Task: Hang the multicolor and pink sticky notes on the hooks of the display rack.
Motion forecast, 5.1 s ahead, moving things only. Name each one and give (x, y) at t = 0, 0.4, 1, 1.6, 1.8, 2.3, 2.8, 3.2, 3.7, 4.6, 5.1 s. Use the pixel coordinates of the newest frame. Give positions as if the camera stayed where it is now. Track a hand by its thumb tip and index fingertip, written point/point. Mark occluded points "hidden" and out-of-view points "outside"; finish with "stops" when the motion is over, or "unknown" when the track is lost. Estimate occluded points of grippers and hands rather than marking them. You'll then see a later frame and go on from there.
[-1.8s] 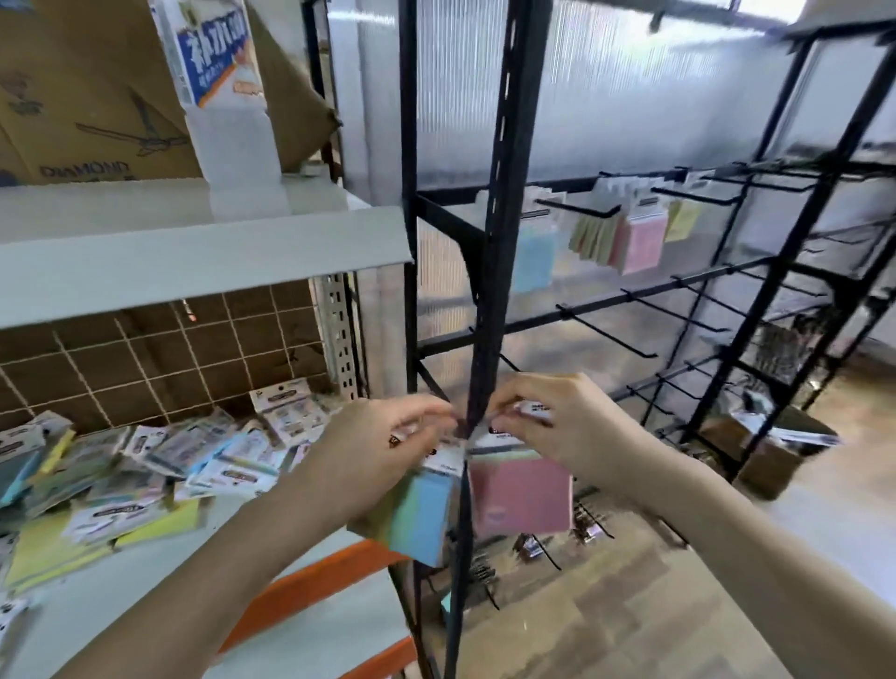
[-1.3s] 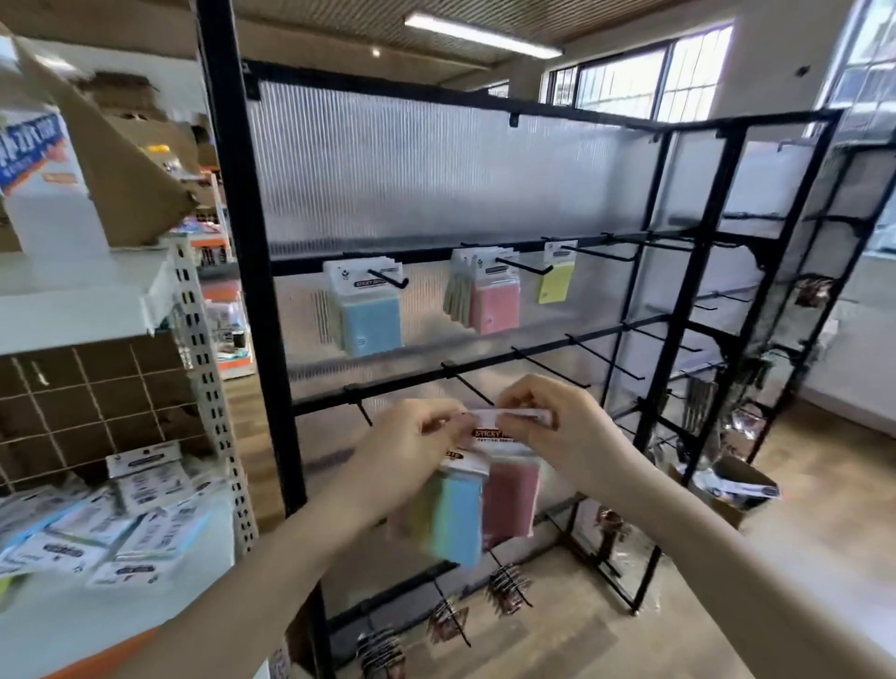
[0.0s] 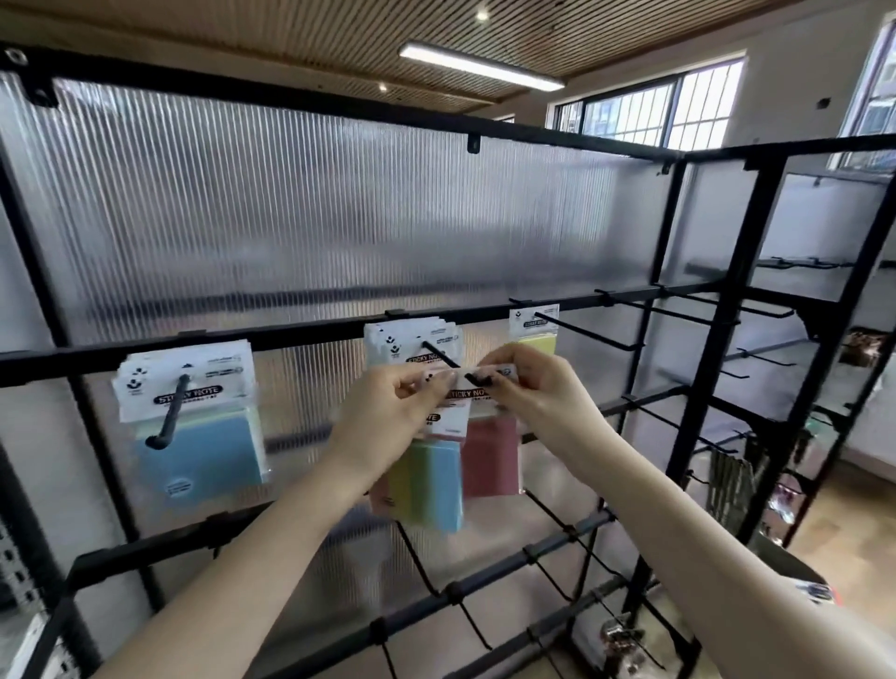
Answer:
multicolor sticky note pack: (424, 469) (386, 455) (511, 503) (752, 418) (765, 385) (730, 363) (646, 342) (621, 332) (616, 334) hidden hidden
pink sticky note pack: (489, 441) (429, 394) (434, 397) (434, 397) (434, 397) (434, 397) (434, 397) (434, 397) (434, 397) (434, 397) hidden
left hand: (453, 369)/(445, 404) (403, 367)/(391, 391) (503, 412)/(503, 425) (755, 362)/(746, 366) (754, 326)/(751, 326) (722, 313)/(725, 315) (637, 305)/(631, 310) (609, 303)/(604, 303) (596, 370)/(586, 372) outside unknown
right hand: (473, 371)/(475, 374) (434, 348)/(452, 345) (517, 374)/(500, 401) (758, 362)/(754, 371) (770, 329)/(773, 339) (729, 315)/(728, 323) (646, 320)/(653, 319) (621, 310)/(633, 310) (642, 369)/(646, 379) outside unknown

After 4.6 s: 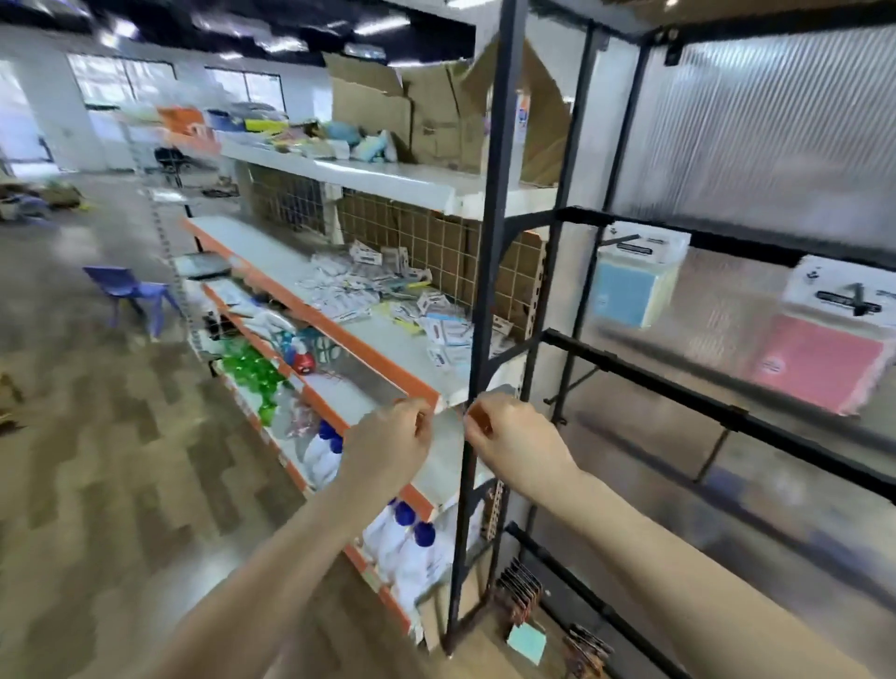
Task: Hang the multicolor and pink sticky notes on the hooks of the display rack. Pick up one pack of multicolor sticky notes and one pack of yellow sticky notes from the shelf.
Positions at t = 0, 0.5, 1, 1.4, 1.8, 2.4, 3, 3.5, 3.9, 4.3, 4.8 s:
multicolor sticky note pack: hidden hidden hidden (364, 300) (364, 300) (357, 297) (364, 310) (366, 311) (380, 317) (378, 320) (376, 308)
yellow sticky note pack: hidden hidden (391, 311) (391, 311) (391, 311) (383, 312) (367, 316) (401, 325) (404, 326) (381, 320) (392, 331)
left hand: (422, 412)/(431, 410) (333, 367)/(339, 365) (314, 323)/(319, 327) (338, 306)/(343, 303) (347, 319)/(350, 300) (340, 283)/(343, 281) (351, 315)/(367, 290) (364, 294)/(363, 291) (378, 295)/(381, 298) (381, 300)/(386, 299) (378, 284)/(373, 291)
right hand: (464, 414)/(477, 422) (369, 363)/(378, 371) (345, 325)/(349, 330) (363, 311)/(367, 315) (366, 314)/(387, 305) (368, 312)/(382, 303) (366, 305)/(378, 307) (410, 317)/(412, 313) (411, 311)/(425, 303) (374, 306)/(393, 295) (401, 307)/(402, 307)

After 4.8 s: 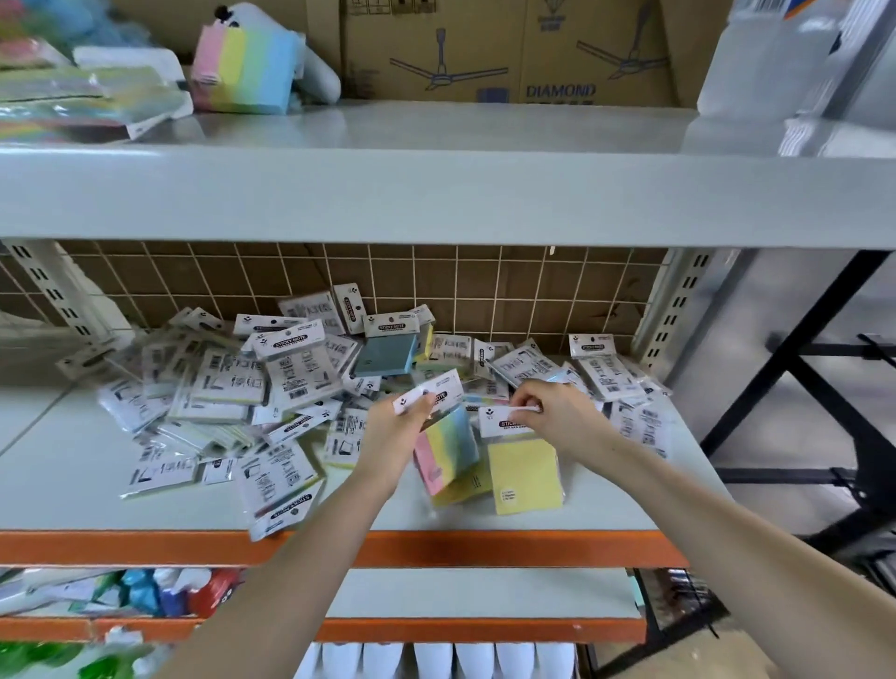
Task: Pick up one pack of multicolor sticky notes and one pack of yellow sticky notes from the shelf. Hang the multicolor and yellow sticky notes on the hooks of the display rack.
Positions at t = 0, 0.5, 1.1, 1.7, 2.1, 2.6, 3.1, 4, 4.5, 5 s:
multicolor sticky note pack: (442, 438) (553, 414) outside outside outside outside outside outside outside outside
yellow sticky note pack: (522, 463) (631, 447) outside outside outside outside outside outside outside outside
left hand: (431, 396)/(434, 414) (557, 363)/(556, 367) outside outside outside outside outside outside outside outside
right hand: (506, 412)/(512, 411) (638, 397)/(625, 393) outside outside outside outside outside outside outside outside

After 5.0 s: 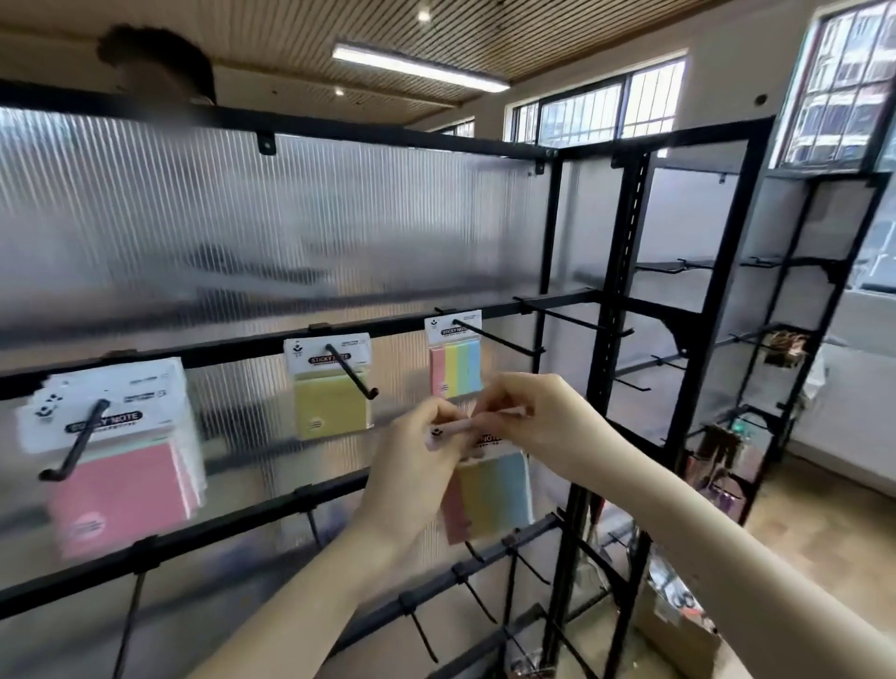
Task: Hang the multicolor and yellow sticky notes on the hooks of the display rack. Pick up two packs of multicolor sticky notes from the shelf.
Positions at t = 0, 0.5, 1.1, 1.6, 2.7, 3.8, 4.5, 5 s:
multicolor sticky note pack: (484, 483) (548, 400) (490, 359) (467, 355) (444, 368) stops
left hand: (477, 422)/(481, 425) (541, 340)/(541, 347) (460, 337)/(449, 325) (430, 339)/(425, 344) outside unknown
right hand: (465, 421)/(472, 420) (539, 346)/(542, 349) (482, 330)/(479, 321) (470, 336)/(479, 326) outside unknown

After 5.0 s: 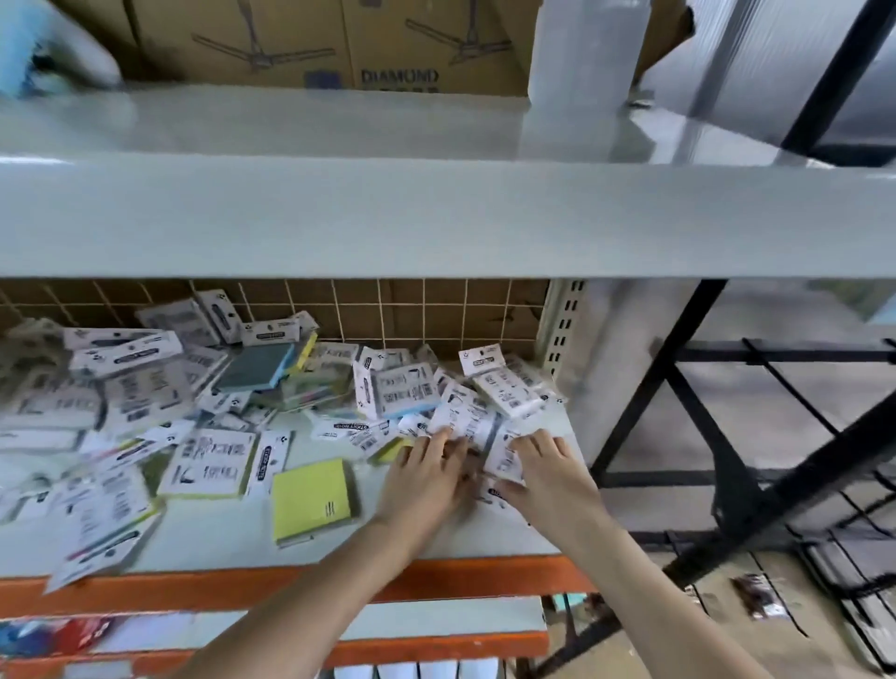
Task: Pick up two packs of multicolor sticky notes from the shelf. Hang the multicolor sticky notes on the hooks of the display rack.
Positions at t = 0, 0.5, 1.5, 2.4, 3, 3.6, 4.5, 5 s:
multicolor sticky note pack: (461, 423) (459, 440) (435, 423) (589, 435) outside outside outside outside
multicolor sticky note pack: (507, 462) (508, 489) (511, 479) (706, 507) outside outside outside outside
left hand: (455, 474)/(459, 425) (449, 488)/(458, 462) (401, 416)/(404, 419) (595, 367)/(617, 376) outside outside outside outside
right hand: (493, 481)/(515, 448) (490, 533)/(502, 458) (514, 494)/(514, 482) (745, 445)/(758, 426) outside unknown

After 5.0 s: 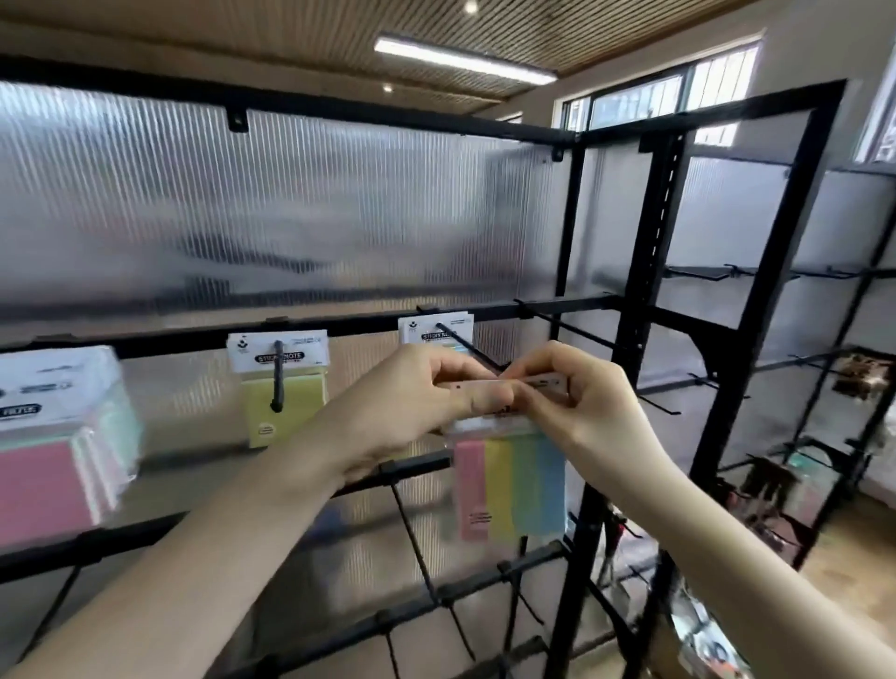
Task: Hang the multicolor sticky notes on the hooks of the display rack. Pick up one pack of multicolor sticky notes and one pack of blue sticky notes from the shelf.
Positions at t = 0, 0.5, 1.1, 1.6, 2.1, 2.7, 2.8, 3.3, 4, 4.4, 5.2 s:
multicolor sticky note pack: (504, 469) (517, 425) (514, 430) (452, 382) (438, 369) hidden hidden hidden hidden hidden hidden
multicolor sticky note pack: (510, 472) (529, 426) (525, 429) (459, 383) (444, 371) (451, 367) (451, 367) hidden hidden hidden hidden
left hand: (521, 384)/(512, 397) (516, 348)/(516, 349) (502, 361)/(502, 357) (450, 327)/(442, 323) (417, 324)/(412, 296) (364, 527)/(364, 515) (310, 583)/(311, 571) unknown
right hand: (495, 389)/(502, 389) (509, 347)/(514, 343) (508, 357)/(509, 352) (462, 327)/(461, 325) (450, 323)/(457, 298) (425, 488)/(439, 512) (376, 524)/(389, 540) outside unknown

